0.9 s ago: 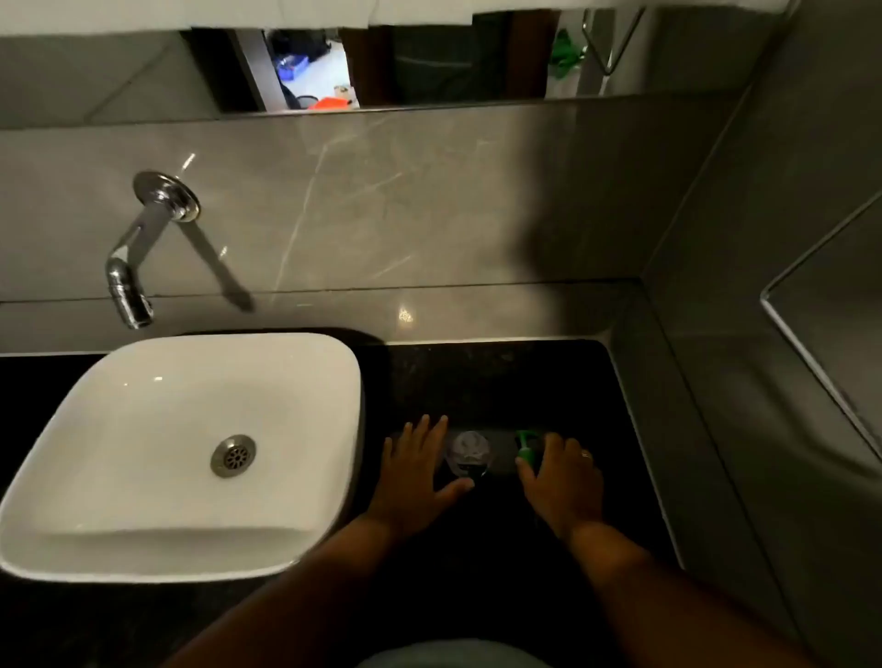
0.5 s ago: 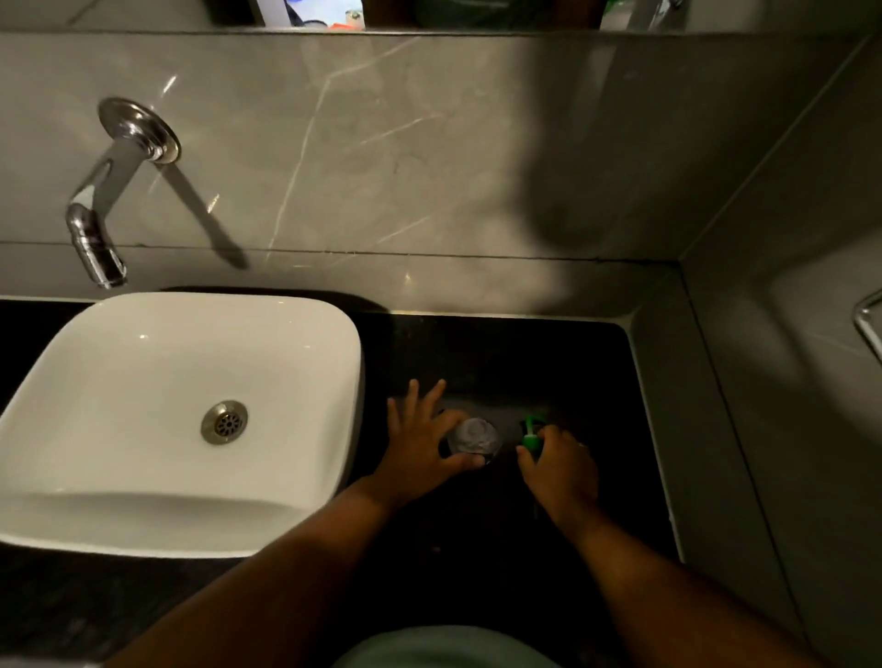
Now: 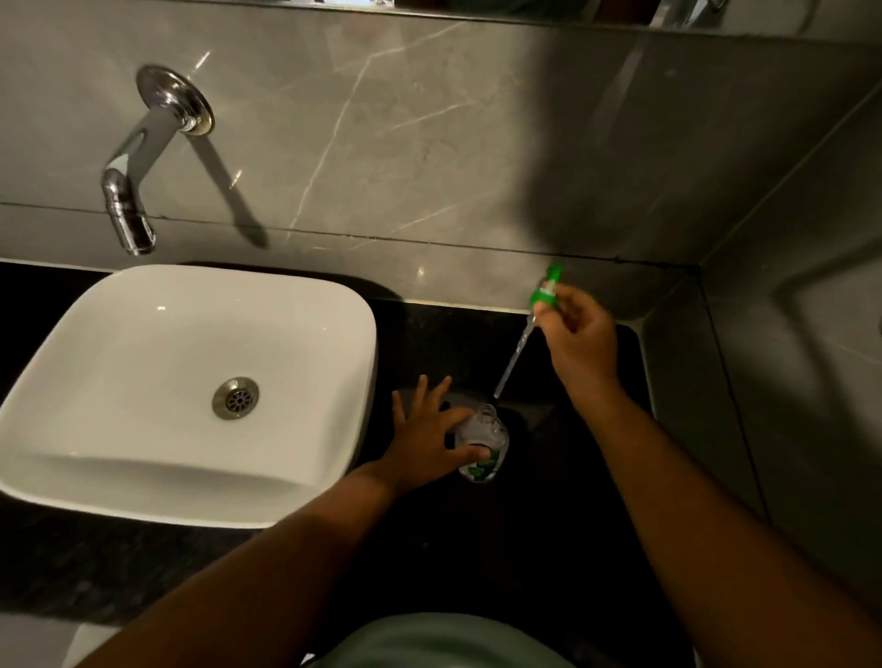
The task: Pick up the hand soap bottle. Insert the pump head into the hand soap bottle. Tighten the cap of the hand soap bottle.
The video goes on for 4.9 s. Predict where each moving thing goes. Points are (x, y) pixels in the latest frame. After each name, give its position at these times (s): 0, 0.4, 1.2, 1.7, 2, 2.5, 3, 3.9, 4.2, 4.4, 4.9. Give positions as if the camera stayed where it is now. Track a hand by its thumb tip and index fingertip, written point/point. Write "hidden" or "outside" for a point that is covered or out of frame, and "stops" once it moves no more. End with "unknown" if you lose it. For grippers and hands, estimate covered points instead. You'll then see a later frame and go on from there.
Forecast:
green pump head with tube: (544, 295) (517, 330) (489, 410) (488, 415) (485, 411) (487, 413) (490, 415) (483, 412) stops
right hand: (537, 306)/(543, 288) (508, 343)/(511, 321) (468, 423)/(491, 406) (466, 429)/(499, 381) (475, 429)/(500, 385) (470, 432)/(498, 386) (470, 435)/(504, 378) (475, 429)/(507, 371) (464, 425)/(493, 378) (467, 427)/(478, 390) (474, 425)/(468, 407)

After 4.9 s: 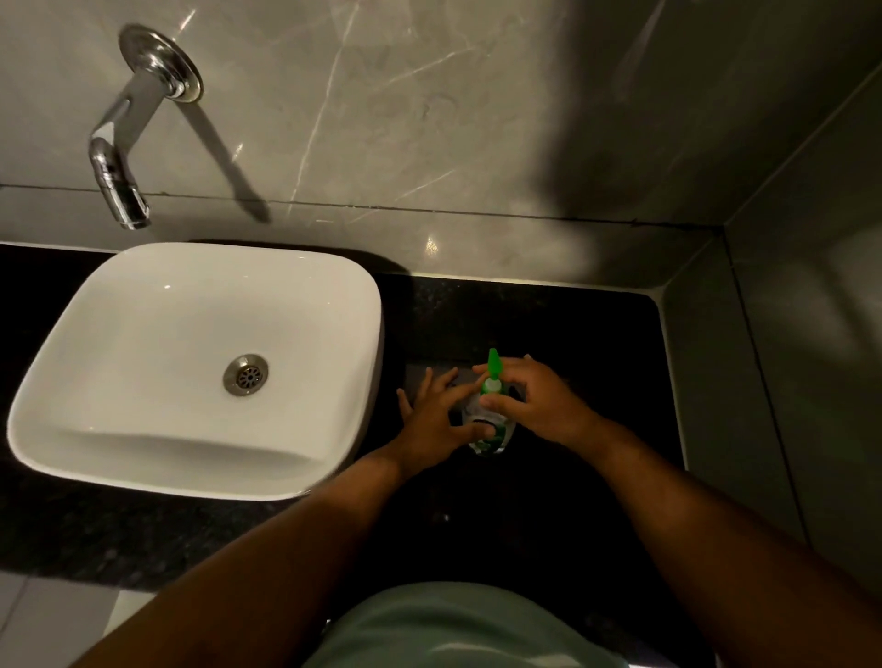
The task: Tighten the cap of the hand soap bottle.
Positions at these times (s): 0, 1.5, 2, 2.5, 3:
green pump head with tube: (493, 379) (492, 408) stops
right hand: (480, 396)/(474, 378) (500, 398)/(513, 383) (491, 402)/(508, 411) (492, 401)/(501, 404) (495, 404)/(504, 405)

